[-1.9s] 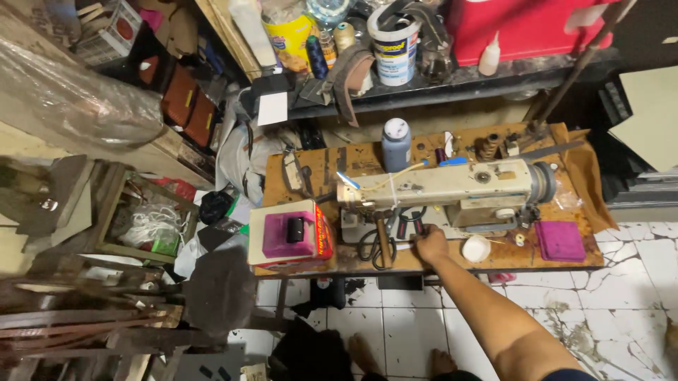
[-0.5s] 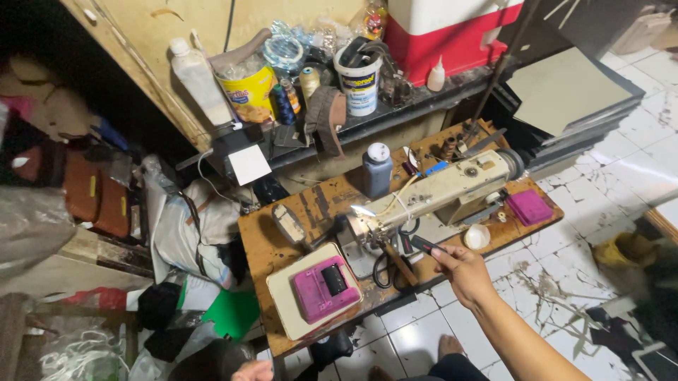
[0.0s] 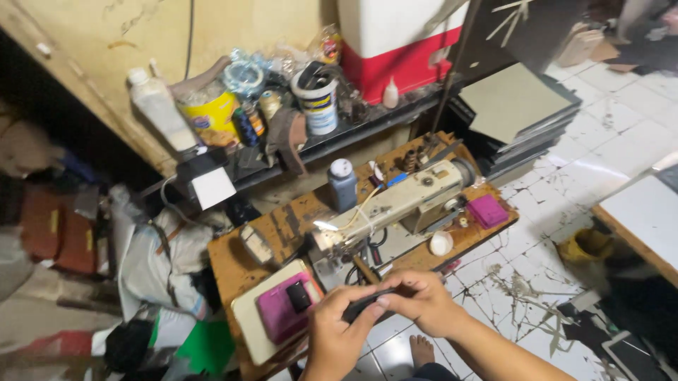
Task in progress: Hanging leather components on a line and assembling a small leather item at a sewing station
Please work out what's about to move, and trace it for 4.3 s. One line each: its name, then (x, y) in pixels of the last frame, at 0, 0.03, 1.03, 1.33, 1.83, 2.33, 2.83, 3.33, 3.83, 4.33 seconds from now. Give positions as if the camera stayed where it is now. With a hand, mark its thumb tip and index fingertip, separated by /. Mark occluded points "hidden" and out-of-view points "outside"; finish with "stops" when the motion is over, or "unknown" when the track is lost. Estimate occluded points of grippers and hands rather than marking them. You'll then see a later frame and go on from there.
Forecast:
black leather tag with red logo: (366, 304) (366, 304) (418, 261) (411, 262) (389, 294) (393, 251) (388, 270) (345, 280) (308, 284) (304, 292)
left hand: (382, 302)/(375, 289) (380, 300)/(377, 288) (407, 267)/(410, 257) (387, 274)/(394, 267) (386, 284)/(388, 272) (395, 287)/(375, 256) (364, 277)/(375, 276) (354, 280)/(343, 254) (309, 283)/(308, 277) (304, 291)/(304, 286)
right hand: (383, 300)/(379, 292) (385, 301)/(382, 293) (447, 259)/(434, 251) (418, 264)/(414, 258) (392, 306)/(397, 306) (397, 258)/(396, 266) (393, 276)/(398, 285) (355, 295)/(356, 290) (311, 292)/(311, 286) (307, 296)/(306, 295)

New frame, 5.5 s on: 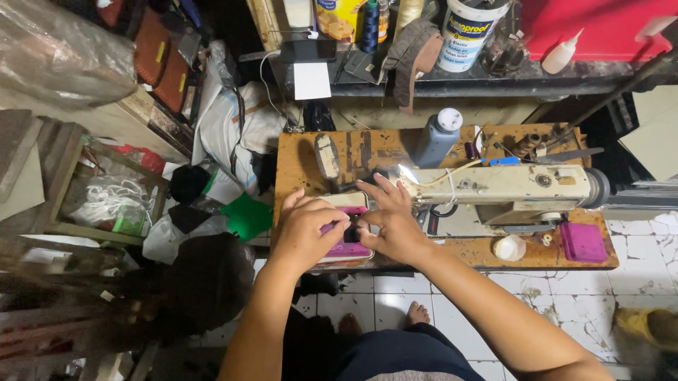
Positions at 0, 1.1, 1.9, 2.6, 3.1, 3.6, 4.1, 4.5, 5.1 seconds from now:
left hand: (345, 225)/(346, 221) (342, 232)/(343, 228) (345, 231)/(346, 228) (319, 227)/(327, 218) (315, 230)/(292, 195) (361, 236)/(359, 224) (352, 233)/(349, 225) (338, 234)/(335, 227) (345, 237)/(341, 230)

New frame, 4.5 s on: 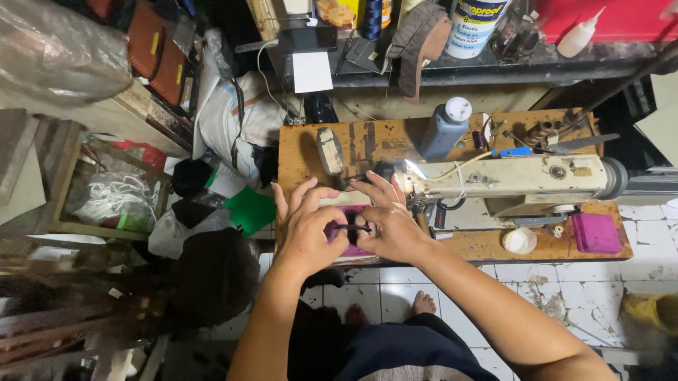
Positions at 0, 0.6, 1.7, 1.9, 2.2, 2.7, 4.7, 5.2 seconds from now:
black leather tag with red logo: (353, 228) (366, 229) (375, 223) (384, 222) (408, 220) (445, 249) hidden hidden
left hand: (344, 234)/(340, 227) (350, 236)/(347, 229) (371, 235)/(366, 229) (375, 232)/(369, 226) (403, 221)/(397, 215) (444, 251)/(443, 243) unknown
right hand: (363, 237)/(364, 229) (375, 237)/(377, 229) (382, 232)/(383, 223) (393, 227)/(397, 218) (410, 236)/(416, 228) (437, 270)/(450, 271) unknown

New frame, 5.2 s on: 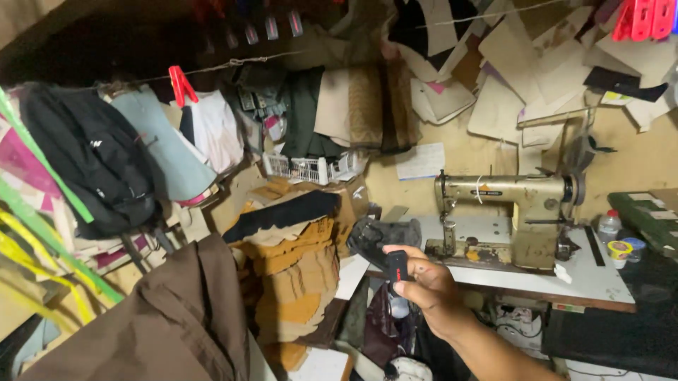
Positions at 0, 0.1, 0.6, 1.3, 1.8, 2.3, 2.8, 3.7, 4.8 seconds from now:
black leather tag with red logo: (397, 269) (397, 247) (404, 133) (375, 41) (366, 28) (343, 11) (333, 2) outside (326, 2)
right hand: (397, 287)/(398, 289) (398, 261)/(389, 257) (404, 146)/(401, 144) (370, 55)/(378, 56) (364, 36)/(371, 45) (343, 19)/(345, 20) (331, 13)/(335, 7) (332, 4)/(332, 2) (324, 13)/(328, 8)

